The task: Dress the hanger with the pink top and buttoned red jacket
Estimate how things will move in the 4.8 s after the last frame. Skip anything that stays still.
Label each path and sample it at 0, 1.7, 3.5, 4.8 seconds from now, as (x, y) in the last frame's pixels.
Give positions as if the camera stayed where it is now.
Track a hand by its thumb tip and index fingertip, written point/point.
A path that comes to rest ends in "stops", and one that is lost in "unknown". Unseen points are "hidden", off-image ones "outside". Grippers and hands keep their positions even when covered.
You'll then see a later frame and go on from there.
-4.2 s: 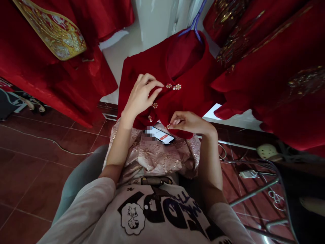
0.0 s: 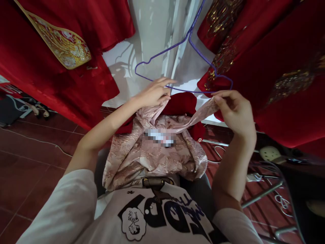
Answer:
red buttoned jacket: (178, 105) (178, 105) hidden (165, 80)
pink brocade top: (157, 148) (157, 141) (154, 144) (156, 154)
purple wire hanger: (185, 61) (184, 60) (185, 58) (187, 39)
left hand: (167, 98)/(167, 101) (125, 75)/(127, 83) unknown
right hand: (216, 99)/(213, 99) (223, 75)/(226, 76) (216, 81)/(219, 87) unknown

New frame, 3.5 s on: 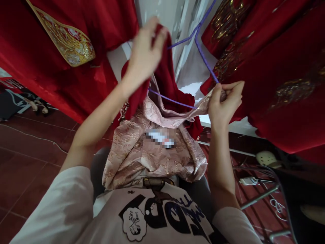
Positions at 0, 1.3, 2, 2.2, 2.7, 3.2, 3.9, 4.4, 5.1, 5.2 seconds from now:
red buttoned jacket: hidden (169, 81) (175, 84) (177, 86) (177, 83) (175, 82) (172, 84) stops
pink brocade top: (157, 144) (158, 154) stops
purple wire hanger: (190, 61) (193, 43) stops

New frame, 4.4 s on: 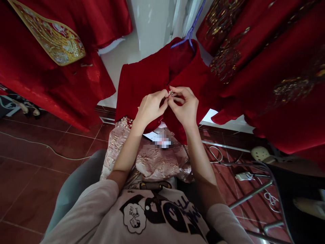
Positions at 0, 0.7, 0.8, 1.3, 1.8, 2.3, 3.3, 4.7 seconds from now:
left hand: (165, 100)/(168, 101) (160, 102)/(166, 96) (161, 103)/(165, 96) (164, 113)/(168, 108) (142, 105)/(146, 103) (144, 106)/(150, 102) (145, 105)/(149, 103) (149, 128)/(145, 127)
right hand: (168, 98)/(167, 87) (168, 117)/(172, 99) (172, 116)/(174, 103) (186, 123)/(190, 111) (162, 121)/(165, 112) (150, 104)/(149, 101) (153, 103)/(152, 101) (150, 126)/(157, 126)

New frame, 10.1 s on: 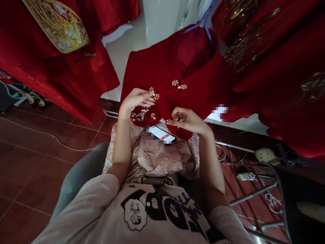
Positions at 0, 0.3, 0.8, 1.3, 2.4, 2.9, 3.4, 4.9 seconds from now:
red buttoned jacket: (175, 83) (173, 82) (176, 80) (182, 82) (183, 77) (184, 63) (175, 90) (152, 103)
pink brocade top: (156, 155) (156, 155) (156, 155) (156, 155) (156, 155) (156, 155) (162, 140) (161, 147)
left hand: (156, 92)/(155, 97) (153, 97)/(153, 100) (159, 94)/(155, 90) (180, 87)/(181, 84) (174, 72)/(183, 62) (133, 59)/(133, 39) (134, 85)/(128, 85) (180, 108)/(179, 110)
right hand: (165, 124)/(174, 121) (162, 126)/(170, 123) (170, 129)/(177, 126) (188, 131)/(195, 128) (190, 67)/(185, 62) (207, 70)/(210, 79) (231, 77)/(228, 85) unknown

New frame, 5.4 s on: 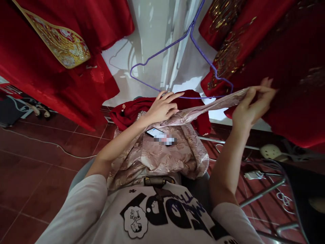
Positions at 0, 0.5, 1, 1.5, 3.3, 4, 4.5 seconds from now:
red buttoned jacket: (150, 106) (150, 106) (150, 106) (150, 106) (171, 101) (150, 82) (158, 81)
pink brocade top: (161, 148) (161, 148) (162, 147) (162, 148) (160, 134) (158, 135) (159, 140)
left hand: (176, 109)/(175, 112) (177, 107)/(175, 111) (177, 106)/(174, 111) (176, 107)/(174, 111) (134, 100)/(129, 87) (134, 38)/(119, 48) (160, 64)/(152, 69)
right hand: (252, 91)/(247, 90) (248, 96)/(251, 94) (250, 85)/(250, 85) (252, 87)/(252, 88) (219, 66)/(214, 72) (218, 67)/(216, 77) (187, 83)/(185, 88)

